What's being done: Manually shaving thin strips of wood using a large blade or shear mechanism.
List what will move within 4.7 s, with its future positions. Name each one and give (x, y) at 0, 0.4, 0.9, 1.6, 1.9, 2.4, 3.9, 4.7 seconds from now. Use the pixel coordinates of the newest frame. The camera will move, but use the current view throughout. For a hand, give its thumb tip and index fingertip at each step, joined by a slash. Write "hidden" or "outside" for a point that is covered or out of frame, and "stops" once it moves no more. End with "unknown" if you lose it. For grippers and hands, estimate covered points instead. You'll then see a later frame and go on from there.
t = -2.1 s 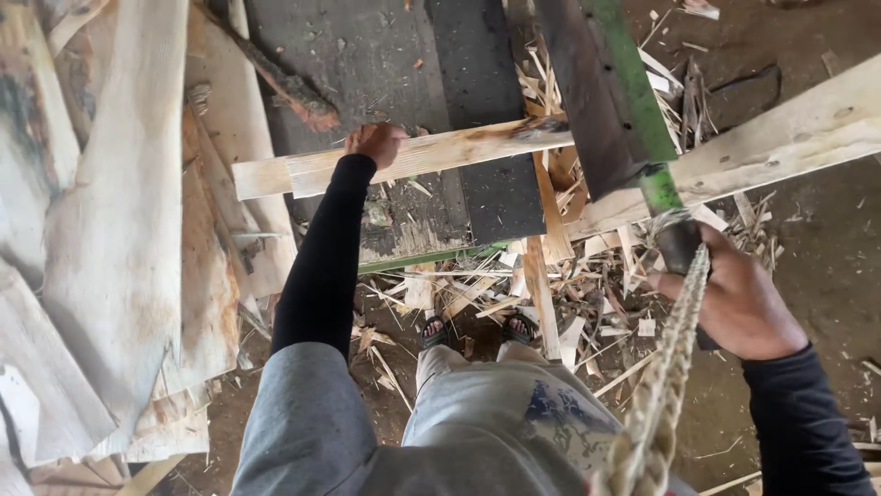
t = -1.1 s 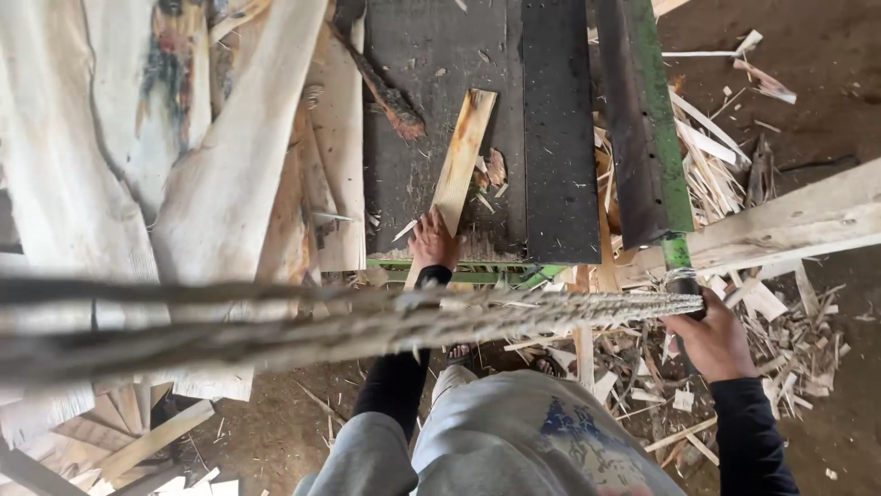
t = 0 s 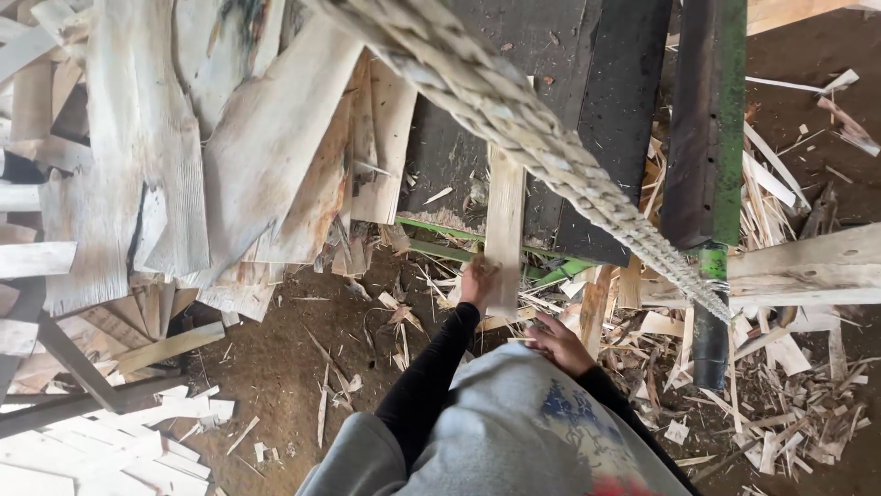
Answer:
short pale wood strips: (505, 214) (482, 190) (52, 187) hidden hidden hidden hidden hidden
thin brown wood offcuts: (595, 310) (595, 310) (595, 310) (595, 310) (595, 310) (653, 262) hidden (757, 142)
left hand: (479, 253)/(487, 256) (496, 288)/(492, 290) (156, 223)/(115, 248) (528, 336)/(523, 330) (487, 341)/(485, 337) (470, 356)/(466, 349) (601, 184)/(595, 172) (611, 184)/(582, 162)
right hand: (536, 329)/(538, 313) (523, 321)/(514, 307) (523, 318)/(514, 315) (560, 353)/(559, 351) (546, 351)/(558, 353) (591, 315)/(588, 321) (675, 186)/(667, 192) (694, 186)/(694, 194)

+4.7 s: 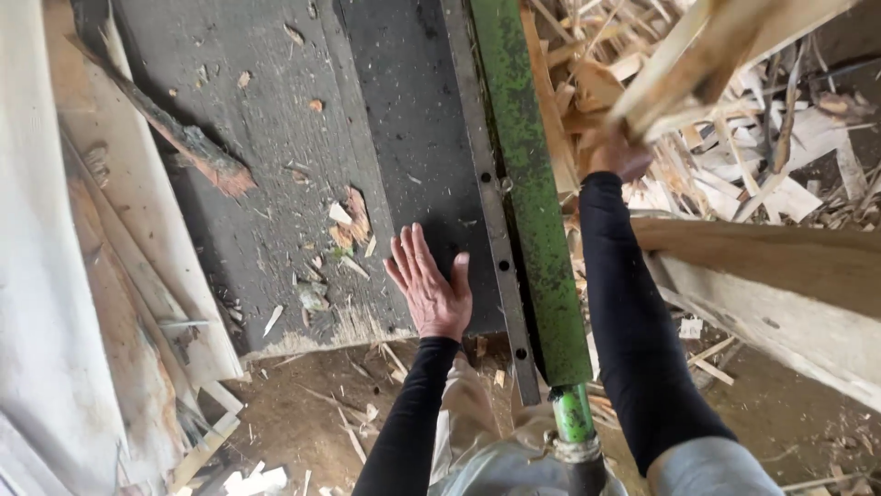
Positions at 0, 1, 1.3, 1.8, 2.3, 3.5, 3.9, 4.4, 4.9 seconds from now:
long pale veneer sheet: (34, 234) (34, 234) (34, 234) (34, 234) (34, 234) (180, 146) (219, 168) (317, 171) (416, 119)
left hand: (459, 255)/(411, 229) (446, 387)/(408, 363) (360, 462)/(333, 453) (170, 466)/(117, 480) (166, 461)/(125, 449) (116, 488)/outside (137, 464)/(98, 459) (142, 484)/(107, 479) (325, 445)/(346, 413)
right hand: (620, 114)/(626, 120) (527, 388)/(528, 382) (528, 454)/(527, 441) (442, 421)/(444, 410) (408, 386)/(415, 370) (145, 373)/(146, 367) (160, 386)/(163, 383) (291, 391)/(303, 367) (428, 332)/(431, 300)

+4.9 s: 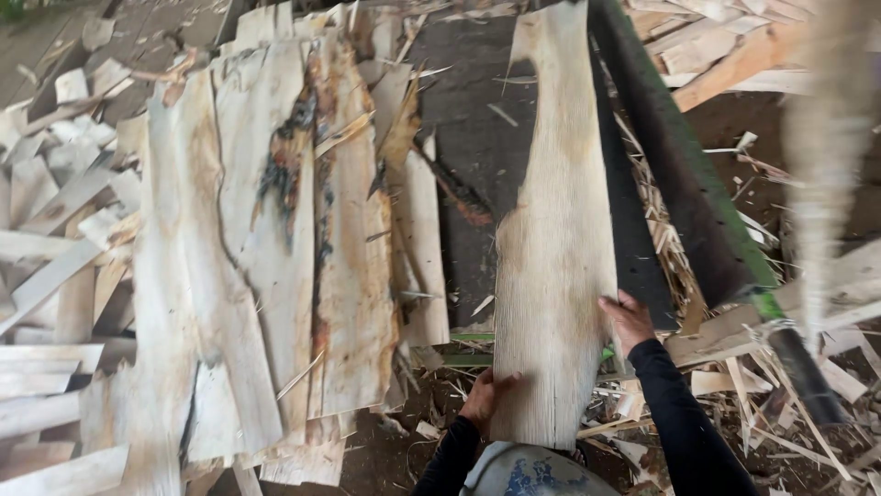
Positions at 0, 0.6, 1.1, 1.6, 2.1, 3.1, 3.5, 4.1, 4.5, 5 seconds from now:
green shear blade with handle and rope: (681, 172) (706, 158) (751, 140) (721, 151) (713, 172) (664, 194) (686, 167) (682, 158) (735, 148) (738, 148)
long pale veneer sheet: (557, 227) (641, 205) (653, 194) (625, 200) (645, 198) (619, 200) (604, 181) (592, 187) (644, 169) (653, 205)
left hand: (516, 374)/(517, 372) (570, 370)/(563, 355) (592, 365)/(578, 358) (583, 357)/(580, 353) (601, 346)/(592, 336) (581, 349)/(573, 346) (538, 339)/(511, 318) (609, 287)/(582, 255) (568, 236)/(572, 227) (594, 305)/(594, 296)
right hand: (604, 297)/(600, 286) (785, 329)/(739, 316) (792, 341)/(775, 320) (767, 345)/(759, 329) (753, 354)/(757, 335) (702, 385)/(709, 368) (714, 376)/(721, 365) (734, 374)/(735, 359) (731, 365)/(737, 356) (741, 361)/(744, 352)

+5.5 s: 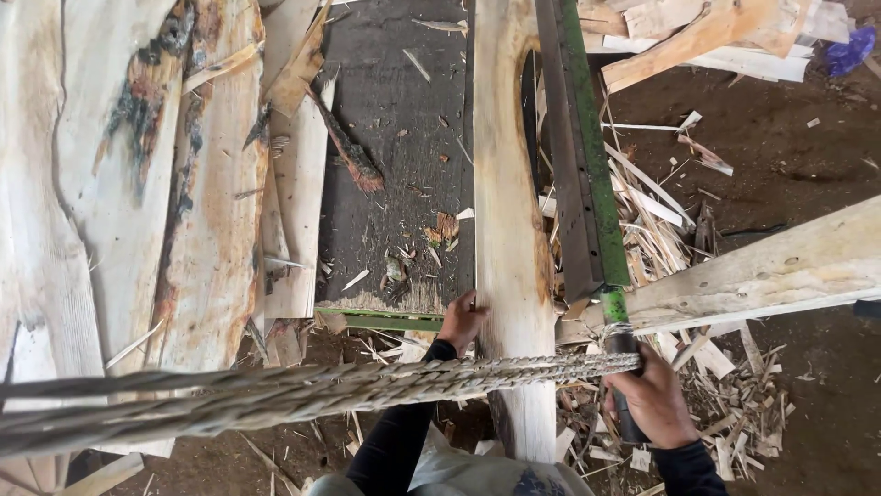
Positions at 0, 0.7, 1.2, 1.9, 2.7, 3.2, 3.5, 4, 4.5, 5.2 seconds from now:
green shear blade with handle and rope: (581, 158) (567, 163) (573, 154) (601, 146) (596, 159) (580, 170) (565, 170) (556, 187) (601, 187) (625, 170)
long pale veneer sheet: (509, 214) (527, 221) (527, 229) (526, 230) (527, 234) (523, 230) (525, 228) (524, 220) (505, 226) (496, 214)
left hand: (488, 310)/(480, 293) (508, 298)/(505, 289) (515, 293)/(516, 282) (522, 291)/(518, 278) (523, 266)/(514, 254) (521, 257)/(502, 228) (525, 265)/(510, 222) (516, 268)/(510, 226) (509, 270)/(504, 261) (509, 300)/(505, 300)
right hand: (605, 368)/(610, 358) (595, 387)/(593, 363) (594, 382)/(594, 366) (590, 377)/(593, 363) (580, 377)/(594, 366) (571, 373)/(589, 362) (572, 375)/(591, 364) (557, 376)/(577, 362) (589, 372)/(591, 358) (524, 352)/(543, 345)

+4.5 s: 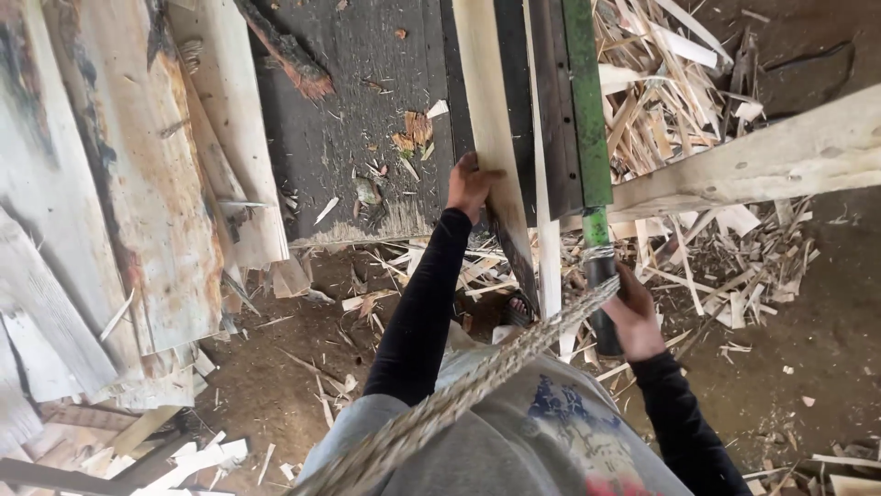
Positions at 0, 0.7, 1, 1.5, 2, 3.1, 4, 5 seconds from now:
green shear blade with handle and rope: (570, 110) (610, 77) (610, 77) (610, 77) (610, 77) (610, 77) (610, 77) (433, 103)
long pale veneer sheet: (489, 117) (474, 106) (464, 72) (395, 68) (381, 74) (363, 86) (477, 72) (234, 182)
tapered pale veneer piece: (546, 234) (546, 234) (546, 234) (579, 255) (694, 129) (237, 32) stops
left hand: (500, 173)/(493, 162) (501, 212)/(496, 211) (501, 218)/(498, 215) (453, 194)/(445, 191) (430, 203)/(423, 195) (431, 206)/(426, 185) (485, 182)/(485, 194) (250, 173)/(256, 175)
right hand: (593, 289)/(597, 269) (525, 262)/(547, 247) (524, 269)/(525, 252) (588, 284)/(612, 268) (663, 293)/(682, 268) (588, 141)/(594, 103) unknown

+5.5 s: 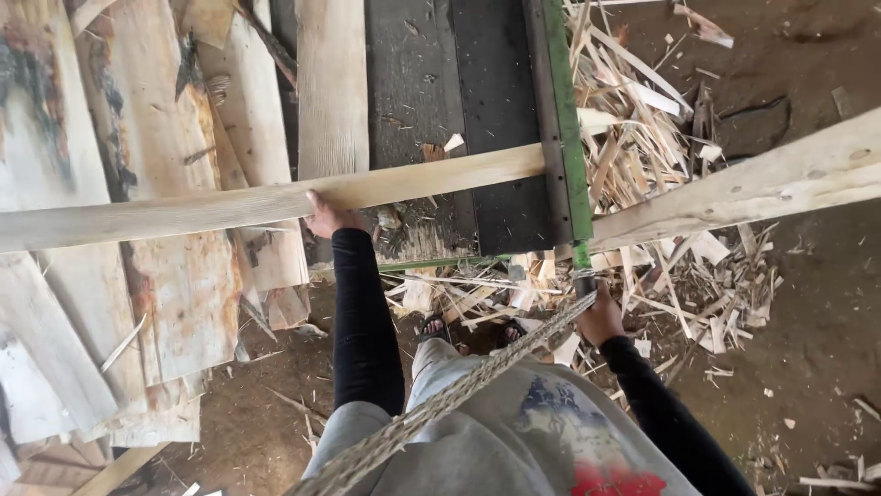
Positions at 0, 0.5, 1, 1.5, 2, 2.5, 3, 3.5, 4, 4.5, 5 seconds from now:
green shear blade with handle and rope: (560, 124) (583, 104) (582, 104) (576, 103) (568, 99) (542, 98) (523, 190) stops
long pale veneer sheet: (268, 204) (303, 159) (324, 245) (293, 161) (297, 164) (287, 172) (314, 212) (397, 252) (444, 271) (451, 264) (416, 252)
left hand: (306, 190)/(306, 193) (310, 148)/(286, 149) (343, 222)/(336, 217) (308, 141)/(291, 131) (380, 154)/(385, 166) (374, 159)/(376, 160) (353, 221)/(357, 220) (396, 215)/(370, 201) (432, 212)/(401, 186) (400, 218)/(350, 206) (392, 215)/(385, 201)
right hand: (583, 301)/(593, 285) (603, 304)/(617, 292) (609, 300)/(622, 294) (624, 301)/(642, 278) (620, 312)/(641, 289) (587, 297)/(603, 280) (569, 333)/(600, 298) (518, 349)/(530, 335) (555, 372)/(563, 372) (583, 382)/(592, 367) (584, 391)/(588, 379)

